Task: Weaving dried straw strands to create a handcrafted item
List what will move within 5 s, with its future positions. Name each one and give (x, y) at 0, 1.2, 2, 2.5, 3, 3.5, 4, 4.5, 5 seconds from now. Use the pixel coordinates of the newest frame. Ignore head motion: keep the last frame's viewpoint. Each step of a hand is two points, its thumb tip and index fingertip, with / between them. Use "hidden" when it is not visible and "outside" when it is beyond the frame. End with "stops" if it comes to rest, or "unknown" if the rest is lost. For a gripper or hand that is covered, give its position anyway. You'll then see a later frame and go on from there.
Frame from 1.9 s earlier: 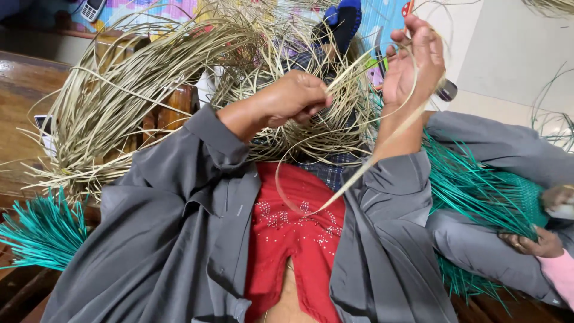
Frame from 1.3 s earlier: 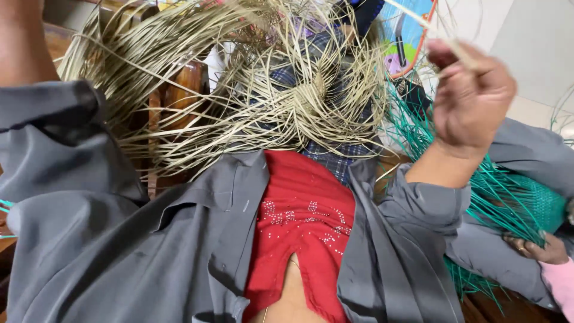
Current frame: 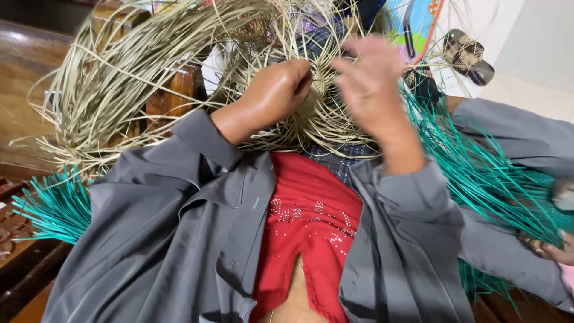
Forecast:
single dried straw strand: (321, 65) (302, 89) hidden hidden hidden hidden hidden hidden hidden
left hand: (303, 85)/(298, 83) (301, 93)/(290, 90) (303, 98)/(298, 98) (301, 99)/(296, 101) (303, 100)/(301, 101) (310, 100)/(305, 104) (312, 103)/(309, 104) (316, 99)/(310, 102) (314, 93)/(309, 98)
right hand: (349, 67)/(342, 60) (308, 89)/(310, 86) (302, 89)/(305, 87) (311, 117)/(310, 109) (337, 112)/(343, 106) (316, 114)/(315, 112) (335, 77)/(335, 62) (320, 89)/(319, 84) (317, 121)/(319, 118)

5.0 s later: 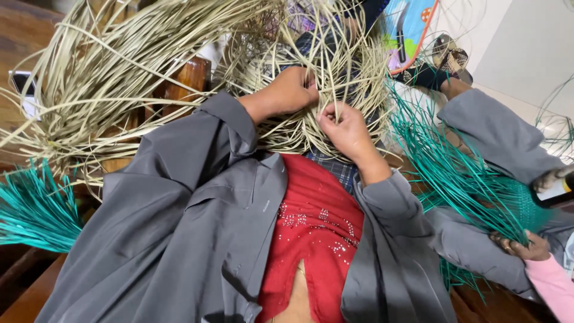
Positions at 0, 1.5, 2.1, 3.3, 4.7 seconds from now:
right hand: (319, 121)/(322, 118) (349, 79)/(344, 67) (320, 84)/(320, 82) (329, 108)/(328, 110) (324, 98)/(325, 90)

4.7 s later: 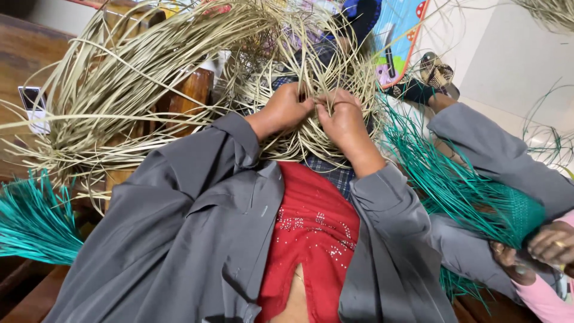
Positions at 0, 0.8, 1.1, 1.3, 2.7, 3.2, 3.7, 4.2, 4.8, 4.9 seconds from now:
partly woven straw piece: (316, 109) (315, 107) (315, 106) (312, 107) (310, 106) (308, 104) (312, 104) (309, 97) (308, 108) (307, 110)
left hand: (312, 104)/(311, 100) (310, 105)/(303, 109) (310, 103)/(302, 106) (309, 104)/(302, 106) (258, 22)/(256, 22) outside (284, 90)/(279, 73) (293, 109)/(284, 107) (290, 109)/(285, 112) (290, 108)/(288, 111)
right hand: (317, 110)/(318, 102) (509, 79)/(571, 63) (319, 118)/(329, 99) (303, 124)/(312, 104) (309, 125)/(310, 108) (306, 126)/(306, 106) (309, 124)/(308, 104) (306, 127)/(305, 107) (305, 131)/(306, 111) (307, 132)/(307, 111)

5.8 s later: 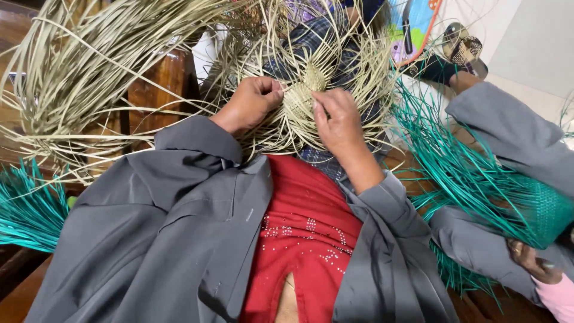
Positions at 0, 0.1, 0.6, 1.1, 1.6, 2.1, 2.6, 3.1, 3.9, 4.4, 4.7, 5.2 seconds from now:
partly woven straw piece: (303, 94) (303, 95) (304, 94) (312, 98) (310, 90) (311, 100) (307, 96) (310, 92) (315, 95) (314, 89) (312, 89) (307, 88)
left hand: (282, 96)/(282, 99) (283, 96)/(284, 99) (284, 97)/(287, 99) (289, 101)/(290, 103) (291, 100)/(294, 102) (294, 101)/(292, 106) (293, 102)/(292, 106) (293, 96)/(292, 104) (289, 99)/(286, 106) (292, 88)/(286, 97) (246, 19)/(251, 26) unknown
right hand: (315, 104)/(310, 93) (314, 96)/(306, 87) (290, 102)/(291, 102) (303, 111)/(301, 112) (302, 112)/(304, 111) (304, 90)/(302, 81) (298, 103)/(302, 99) (304, 114)/(311, 113) (520, 50)/(573, 34) (298, 116)/(296, 101) (296, 122)/(290, 108) (300, 104)/(299, 93)

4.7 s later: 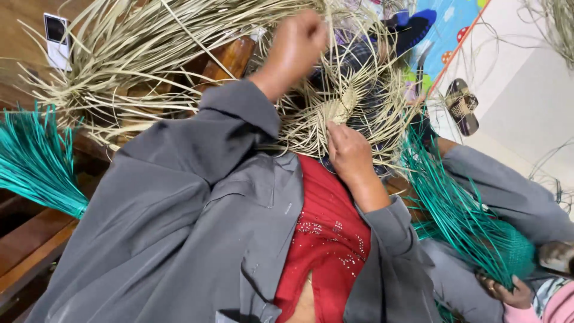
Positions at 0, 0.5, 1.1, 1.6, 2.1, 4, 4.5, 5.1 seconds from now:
single dried straw strand: hidden hidden (262, 30) (314, 95) (359, 101) (252, 156) (414, 107) (399, 92)
right hand: (330, 135)/(329, 121) (344, 120)/(345, 109) (351, 105)/(350, 92) (318, 106)/(317, 103) (414, 118)/(429, 92) (505, 188)/(505, 185) (470, 119)/(467, 114) (409, 87)/(409, 84)

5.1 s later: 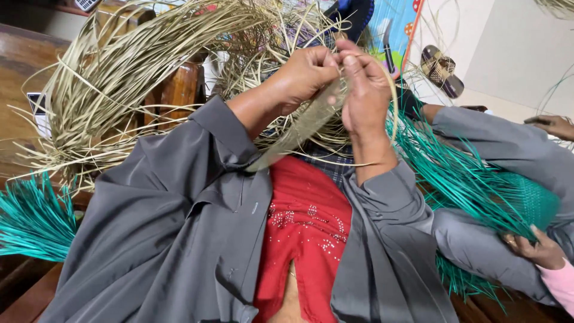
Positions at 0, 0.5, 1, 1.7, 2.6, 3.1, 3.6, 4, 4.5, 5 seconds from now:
partly woven straw piece: (314, 94) (314, 94) (314, 94) (314, 94) (314, 94) (314, 94) (304, 104) (305, 106) (306, 104) (299, 109)
single dried straw strand: (339, 68) (346, 80) (349, 65) (313, 100) (302, 100) (366, 69) (290, 96) hidden hidden hidden
left hand: (339, 74)/(329, 74) (331, 90)/(325, 92) (271, 81)/(272, 82) (197, 77)/(194, 60) (301, 101)/(294, 102) (297, 96)/(293, 99) (286, 96)/(282, 100) (290, 100)/(287, 102) (293, 101)/(292, 107) (297, 105)/(290, 112)
right hand: (347, 61)/(345, 58) (383, 45)/(379, 47) (475, 46)/(473, 32) (316, 101)/(312, 97) (303, 101)/(305, 101) (513, 19)/(512, 30) (309, 117)/(308, 113) (301, 125)/(300, 122) (321, 102)/(312, 99) (299, 102)/(299, 98)

